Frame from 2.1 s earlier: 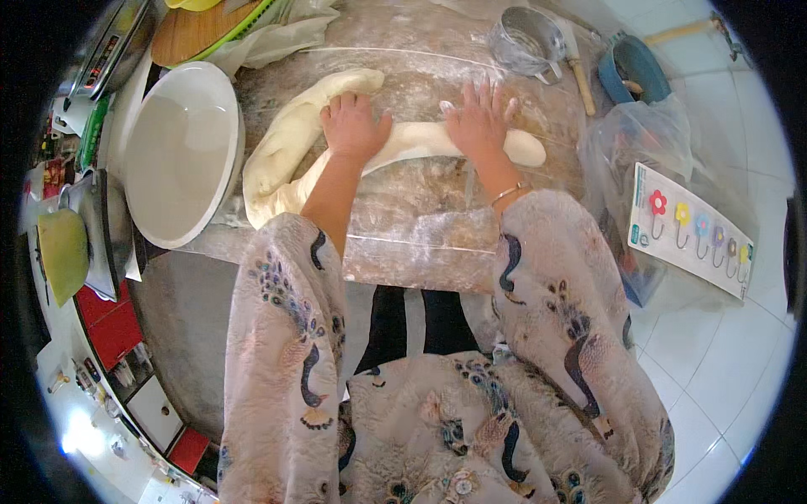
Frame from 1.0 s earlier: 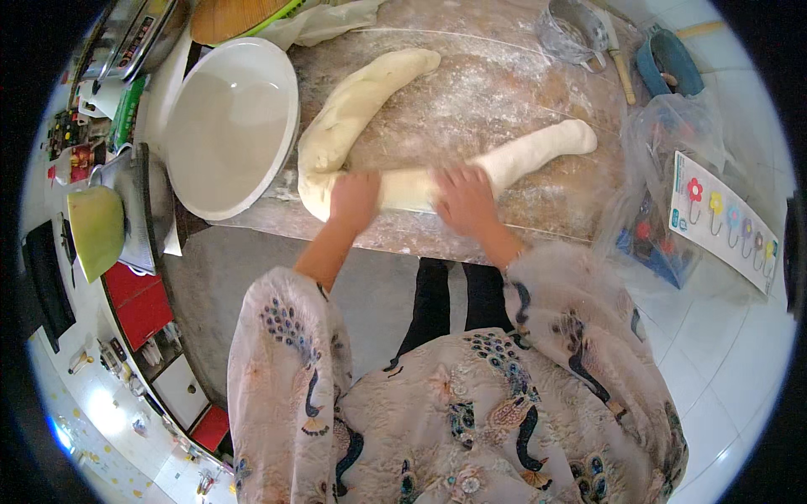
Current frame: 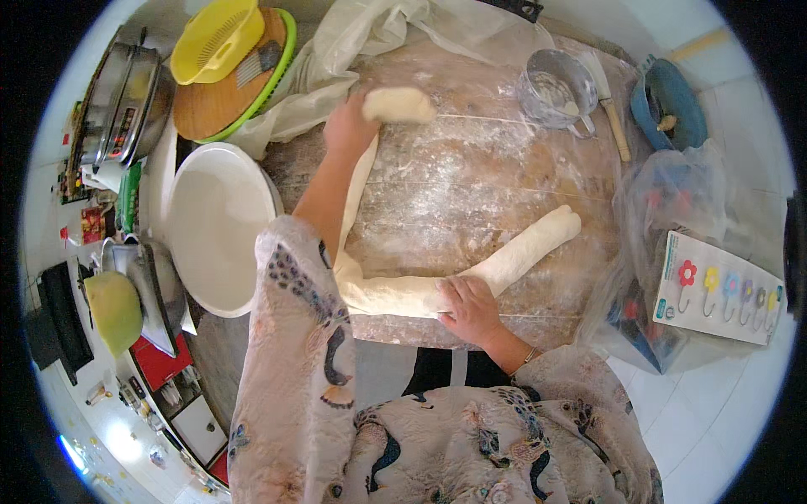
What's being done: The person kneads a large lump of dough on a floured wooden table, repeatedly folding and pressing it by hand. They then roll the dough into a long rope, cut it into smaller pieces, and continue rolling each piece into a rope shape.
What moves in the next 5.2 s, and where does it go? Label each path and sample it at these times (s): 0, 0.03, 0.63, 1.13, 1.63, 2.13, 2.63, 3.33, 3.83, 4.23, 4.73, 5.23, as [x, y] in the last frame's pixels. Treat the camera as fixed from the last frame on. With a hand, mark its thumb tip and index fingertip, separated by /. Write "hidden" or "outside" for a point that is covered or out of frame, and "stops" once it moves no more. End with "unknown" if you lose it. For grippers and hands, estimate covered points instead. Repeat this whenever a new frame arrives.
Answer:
long dough rope: [372, 294] [373, 293] [365, 288] [394, 297] [353, 308] [382, 299] [394, 306] [388, 313] [382, 310] [448, 308] [449, 316] [449, 316]
shorter thick dough piece: hidden hidden hidden hidden hidden hidden hidden hidden hidden [403, 130] [403, 130] [412, 81]
black knife: hidden hidden hidden hidden hidden hidden hidden [406, 201] [389, 221] [530, 77] hidden hidden
left hand: [379, 122]/[365, 89] [386, 119]/[373, 84] [377, 229]/[333, 189] [350, 240]/[388, 232] [326, 238]/[363, 228] [360, 255]/[332, 243] [377, 250]/[341, 237] [388, 258]/[345, 237] [386, 262]/[346, 246] [381, 271]/[343, 259] [392, 235]/[344, 199] [375, 141]/[365, 102]
right hand: [443, 316]/[444, 281] [441, 314]/[442, 280] [392, 297]/[397, 251] [421, 301]/[423, 271] [399, 209]/[389, 226] [636, 83]/[644, 88] [662, 98]/[669, 98] [457, 222]/[470, 213] [412, 237]/[430, 229] [529, 138]/[537, 138] [659, 104]/[665, 99] [520, 186]/[517, 159]

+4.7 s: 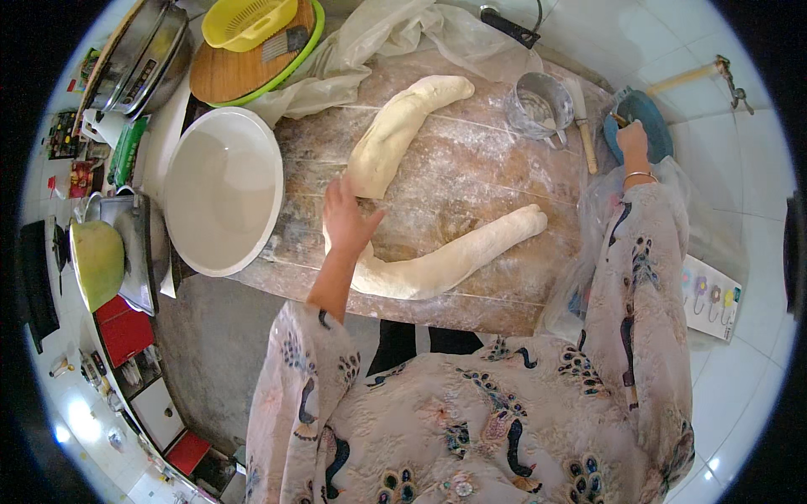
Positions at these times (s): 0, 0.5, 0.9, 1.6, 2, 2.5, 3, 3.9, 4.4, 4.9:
long dough rope: [435, 272] [435, 272] [422, 276] [396, 284] [394, 275] [386, 253] [373, 207] [372, 267] [349, 280] [353, 287]
shorter thick dough piece: [396, 123] [411, 83] [404, 89] stops
left hand: [377, 213]/[340, 176] [369, 131]/[367, 95] [357, 274]/[346, 244] [276, 225]/[285, 221] [336, 272]/[334, 238] [376, 243]/[359, 217] [355, 182]/[336, 164] [363, 278]/[345, 251] [353, 239]/[332, 214] [357, 317]/[335, 286]
right hand: [621, 125]/[629, 121] [491, 180]/[491, 157] [464, 265]/[463, 234] [450, 264]/[451, 226] [443, 262]/[434, 233] [404, 226]/[410, 199] [412, 176]/[416, 148] [429, 232]/[428, 215] [368, 236]/[366, 211] [370, 308]/[359, 283]

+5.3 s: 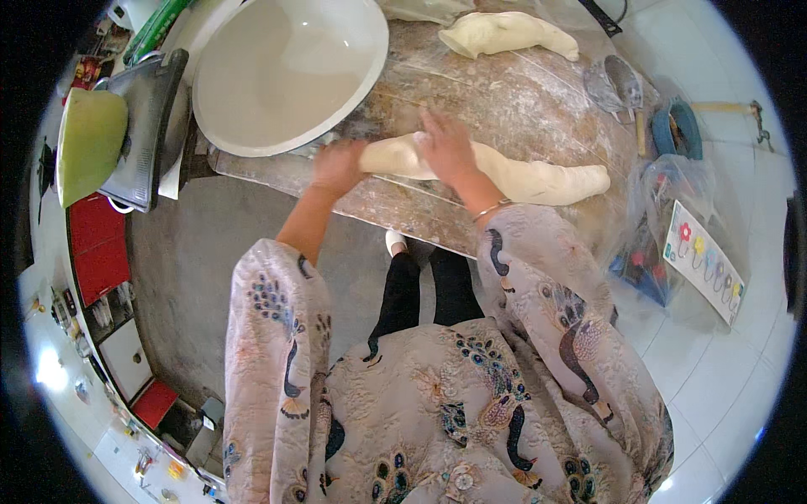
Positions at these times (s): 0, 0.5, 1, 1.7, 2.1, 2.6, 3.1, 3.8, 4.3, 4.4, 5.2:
long dough rope: [477, 161] [475, 156] [487, 186] [519, 150] [513, 153] [496, 200] [498, 134] [489, 151] [498, 167] [501, 177] [495, 171]
left hand: [374, 181]/[366, 148] [408, 159]/[394, 129] [402, 221]/[395, 187] [496, 158]/[500, 130] [489, 150]/[490, 121] [439, 215]/[442, 177] [451, 93]/[434, 69] [440, 141]/[424, 102] [426, 227]/[409, 190] [431, 238]/[413, 198] [412, 237]/[398, 201]
right hand: [427, 141]/[434, 114] [499, 145]/[516, 120] [511, 217]/[526, 184] [554, 195]/[576, 175] [586, 158]/[604, 145] [525, 227]/[535, 198] [566, 120]/[577, 105] [500, 142]/[513, 111] [444, 200]/[438, 170] [453, 211]/[449, 180] [442, 225]/[437, 191]

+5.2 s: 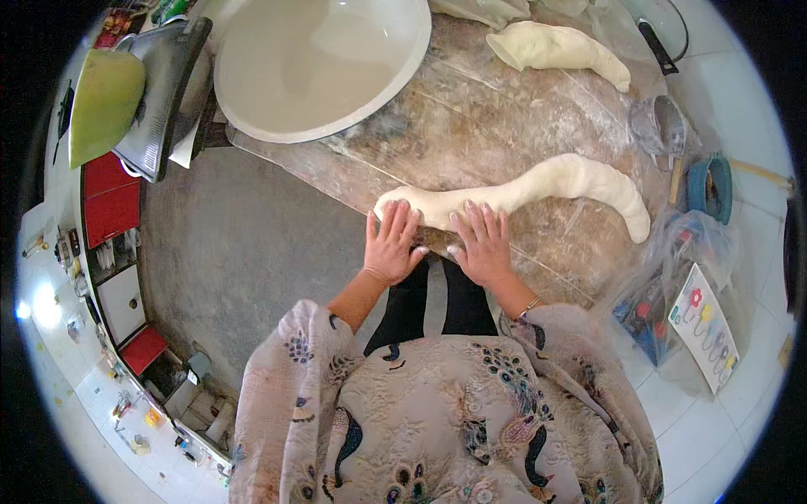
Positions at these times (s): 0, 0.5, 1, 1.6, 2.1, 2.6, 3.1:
long dough rope: [520, 192] [524, 159] [492, 203] [507, 201] [530, 182] [545, 180] [524, 219]
left hand: [423, 241]/[415, 203] [448, 160]/[442, 114] [337, 181]/[354, 157] [384, 181]/[378, 144] [549, 190]/[561, 159] [549, 178]/[557, 148] [510, 250]/[529, 215]
right hand: [456, 236]/[457, 201] [513, 109]/[530, 84] [513, 220]/[529, 186] [555, 244]/[577, 218] [597, 213]/[615, 200] [616, 195]/[633, 187] [564, 258]/[585, 235]

